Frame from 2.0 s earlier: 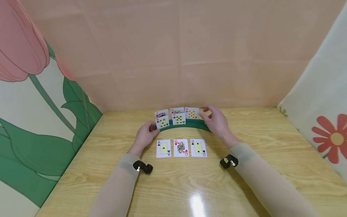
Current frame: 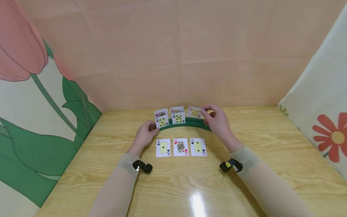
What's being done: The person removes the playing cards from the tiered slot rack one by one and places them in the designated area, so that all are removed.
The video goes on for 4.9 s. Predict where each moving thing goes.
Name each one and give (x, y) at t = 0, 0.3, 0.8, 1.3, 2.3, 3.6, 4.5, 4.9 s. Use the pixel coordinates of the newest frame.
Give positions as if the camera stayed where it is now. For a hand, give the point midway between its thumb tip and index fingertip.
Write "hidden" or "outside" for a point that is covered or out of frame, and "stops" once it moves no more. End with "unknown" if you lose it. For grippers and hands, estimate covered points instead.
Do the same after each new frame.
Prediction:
eight of diamonds playing card: (195, 113) (198, 114) (200, 117) (203, 121) (210, 136) (217, 146) stops
right hand: (208, 110) (210, 112) (214, 114) (217, 116) (221, 128) (225, 137) stops

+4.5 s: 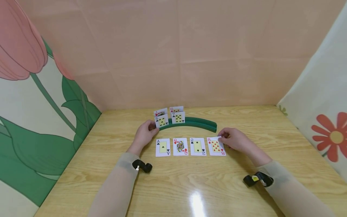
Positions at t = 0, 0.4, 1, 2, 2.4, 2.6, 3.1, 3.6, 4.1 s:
right hand: (225, 139) (224, 139) (224, 139) (224, 140) (224, 135) (223, 130) (211, 119) (203, 115) (195, 114)

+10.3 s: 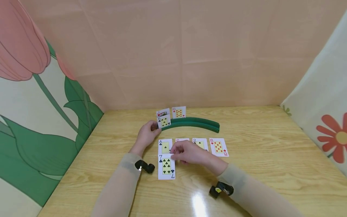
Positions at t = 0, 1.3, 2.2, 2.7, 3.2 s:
right hand: (178, 157) (178, 163) (178, 163) (179, 151) (187, 125)

